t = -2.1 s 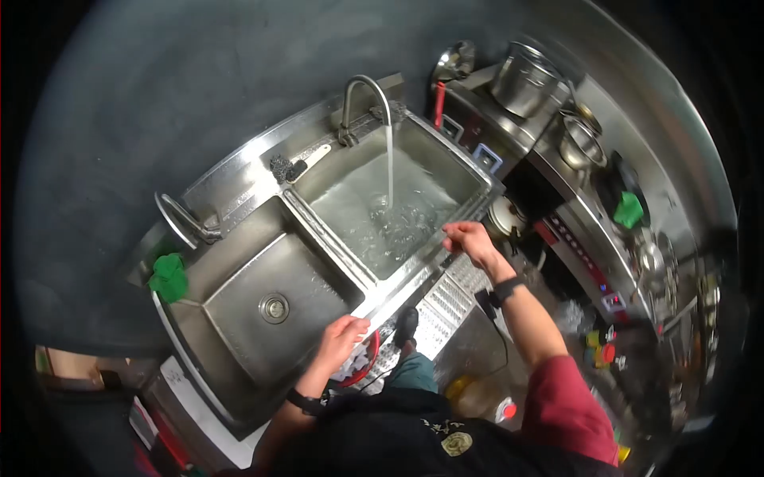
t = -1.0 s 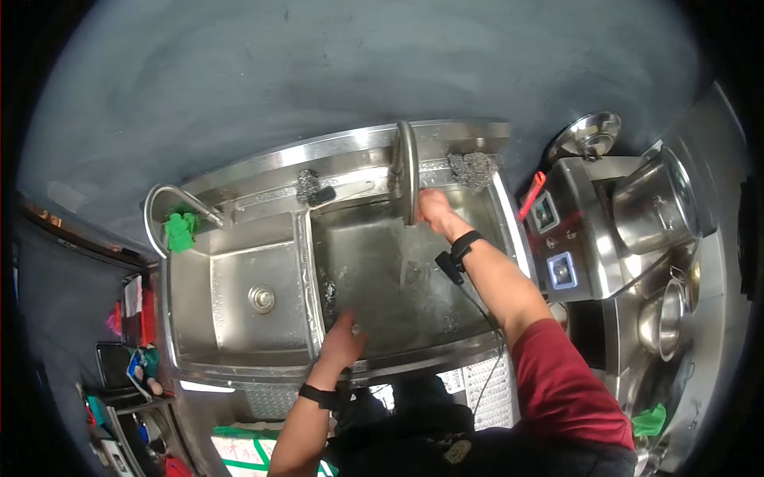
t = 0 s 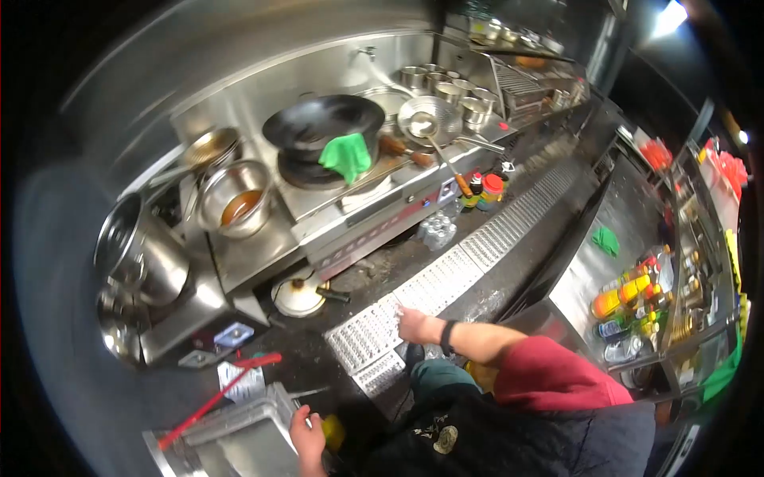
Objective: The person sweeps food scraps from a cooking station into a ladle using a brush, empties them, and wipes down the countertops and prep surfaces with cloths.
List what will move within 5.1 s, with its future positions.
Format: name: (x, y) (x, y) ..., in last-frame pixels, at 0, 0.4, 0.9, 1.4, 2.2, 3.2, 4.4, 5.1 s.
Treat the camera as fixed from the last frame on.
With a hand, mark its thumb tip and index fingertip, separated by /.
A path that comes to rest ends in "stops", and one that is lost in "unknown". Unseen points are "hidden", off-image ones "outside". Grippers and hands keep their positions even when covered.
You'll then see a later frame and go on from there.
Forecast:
steel ladle with wooden handle: (434, 145) (434, 145) (436, 122) (444, 144) (479, 80) (431, 87) (442, 86) (448, 114)
perforated steel skimmer: (437, 120) (437, 120) (437, 120) (437, 120) (421, 95) (334, 121) (329, 128) (329, 128)
left hand: (311, 415)/(305, 410) (373, 270)/(364, 283) (434, 177)/(420, 177) (450, 145)/(454, 156) (477, 119)/(475, 122) (374, 96)/(394, 98) (470, 95)/(465, 93) (477, 128)/(472, 124)
right hand: (406, 341)/(403, 336) (465, 216)/(463, 219) (463, 161)/(457, 155) (482, 189)/(480, 178) (530, 124)/(515, 117) (474, 113)/(461, 108) (490, 215)/(488, 215) (487, 239)/(490, 241)

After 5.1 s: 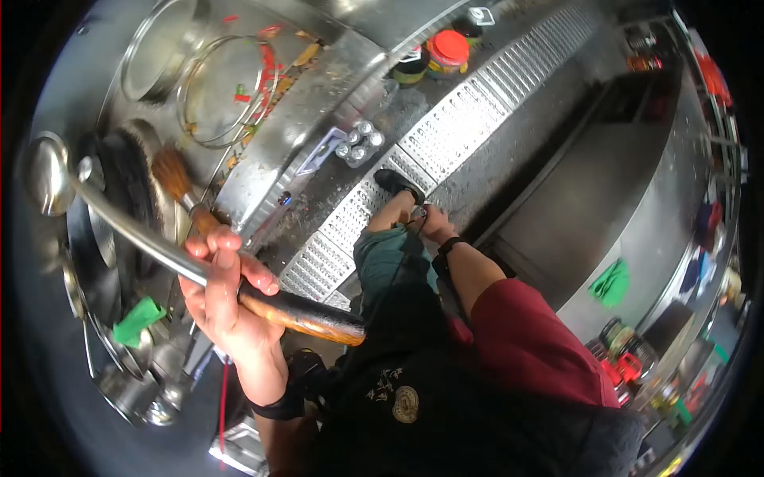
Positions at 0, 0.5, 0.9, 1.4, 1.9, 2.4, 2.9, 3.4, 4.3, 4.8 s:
steel ladle with wooden handle: (137, 235) (124, 236) (58, 300) (50, 343) (46, 315) (46, 339) (67, 356) (78, 366) (84, 337) (47, 307)
left hand: (223, 252)/(202, 241) (209, 271)/(186, 247) (105, 361)/(95, 341) (199, 458)/(149, 417) (168, 425)/(131, 400) (150, 429)/(122, 405) (163, 434)/(133, 414) (163, 436)/(134, 409) (188, 445)/(172, 421) (165, 441)/(157, 421)
right hand: (412, 220)/(423, 208) (462, 187)/(461, 171) (565, 209)/(557, 146) (183, 351)/(62, 344) (469, 308)/(462, 296) (497, 303)/(489, 301) (502, 291)/(492, 292) (508, 286)/(495, 291) (511, 284)/(496, 300) (543, 279)/(531, 280)

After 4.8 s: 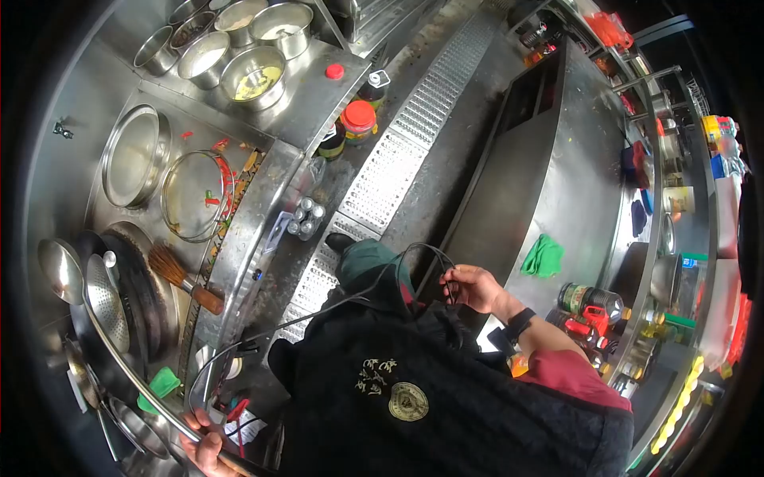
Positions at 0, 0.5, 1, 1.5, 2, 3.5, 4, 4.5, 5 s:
steel ladle with wooden handle: (107, 343) (93, 352) (110, 337) (142, 404) (134, 428) (145, 295) (100, 315) (99, 316) (110, 252)
left hand: (207, 434)/(199, 423) (188, 432)/(171, 415) (215, 424)/(189, 408) (242, 463)/(219, 456) (228, 457)/(204, 455) (334, 466)/(329, 457) (341, 447)/(337, 439) (331, 441)/(321, 432) (286, 433)/(269, 422)
right hand: (454, 272)/(446, 275) (422, 246)/(423, 254) (390, 251)/(385, 260) (363, 239)/(355, 235) (228, 429)/(192, 411) (304, 355)/(287, 349) (274, 350)/(244, 342) (284, 353)/(258, 343) (286, 331)/(260, 317)

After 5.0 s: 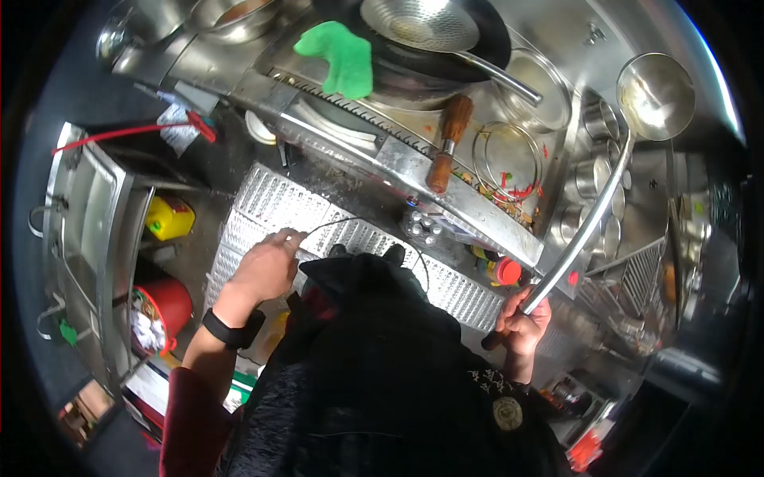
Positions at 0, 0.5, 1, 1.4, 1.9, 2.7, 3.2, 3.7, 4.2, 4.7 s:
steel ladle with wooden handle: (609, 191) (612, 266) (590, 257) (559, 224) (552, 203) (593, 146) outside outside outside outside
wire ring stand: (507, 161) (507, 161) (507, 161) (507, 161) (507, 161) (507, 161) (507, 161) (507, 163) (583, 147) (549, 149)
left hand: (289, 263)/(299, 236) (313, 216)/(325, 201) (161, 158)/(169, 143) (356, 215)/(362, 203) (445, 177)/(451, 170) (542, 239)/(546, 216) (437, 119)/(444, 78) (372, 112)/(374, 76) (357, 113)/(356, 75) (353, 124)/(344, 90)
right hand: (511, 318)/(521, 296) (504, 351)/(520, 334) (497, 341)/(511, 325) (503, 304)/(507, 296) (518, 270)/(519, 262) (513, 217)/(554, 206) (503, 210)/(506, 200) (487, 179)/(493, 179) (584, 160)/(583, 166) (589, 167)/(586, 169)

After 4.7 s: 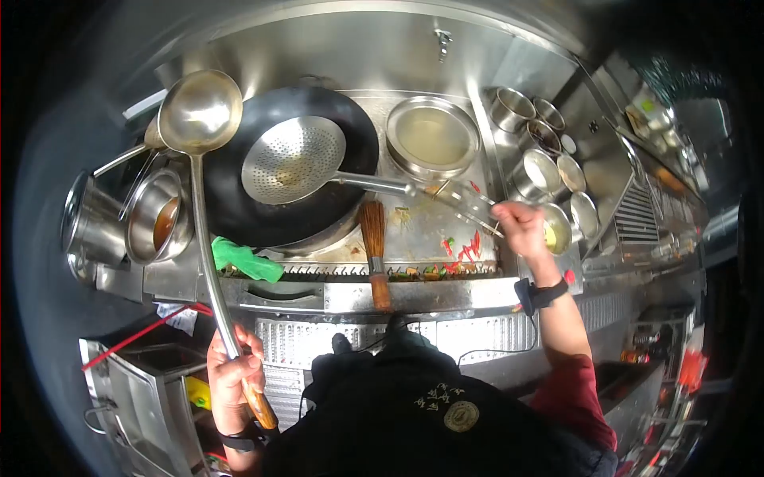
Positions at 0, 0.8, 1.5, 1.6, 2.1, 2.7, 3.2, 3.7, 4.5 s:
steel ladle with wooden handle: (201, 227) (179, 281) (177, 254) (197, 248) (405, 278) (370, 301) (331, 322) (331, 317) (377, 311)
wire ring stand: (460, 205) (284, 157) stops
bamboo wok brush: (375, 254) (375, 254) (436, 224) (440, 210) (469, 232) (489, 235) (456, 206) (460, 270) (496, 272)
left hand: (255, 360)/(239, 336) (239, 387)/(224, 367) (221, 373)/(209, 351) (238, 385)/(228, 360) (377, 420)/(376, 403) (372, 399)/(369, 385) (347, 404)/(339, 392) (341, 418)/(331, 394) (370, 413)/(364, 397)
right hand: (495, 210)/(496, 212) (328, 198)/(334, 197) (443, 259)/(452, 241) (447, 245)/(454, 226) (496, 254)/(482, 230) (519, 260)/(510, 245) (477, 232)/(475, 222) (502, 275)/(478, 263) (534, 283)/(521, 270)

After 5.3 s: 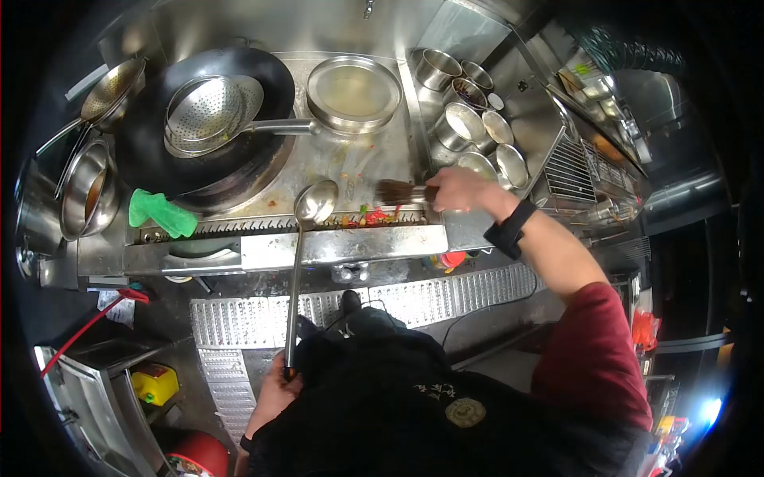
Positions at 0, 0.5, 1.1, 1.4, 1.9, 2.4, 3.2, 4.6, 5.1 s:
steel ladle with wooden handle: (297, 262) (302, 264) (303, 261) (301, 261) (301, 262) (296, 262) (289, 262) (237, 258) (248, 247)
bamboo wok brush: (409, 193) (397, 201) (380, 215) (427, 209) (418, 188) (404, 209) (352, 207) (314, 198) (340, 209)
right hand: (440, 204)/(432, 198) (421, 200)/(429, 199) (413, 218)/(406, 213) (446, 208)/(456, 211) (435, 203)/(442, 205) (416, 207)/(424, 203) (372, 214)/(379, 209) (339, 195)/(343, 204) (382, 224)/(364, 202)

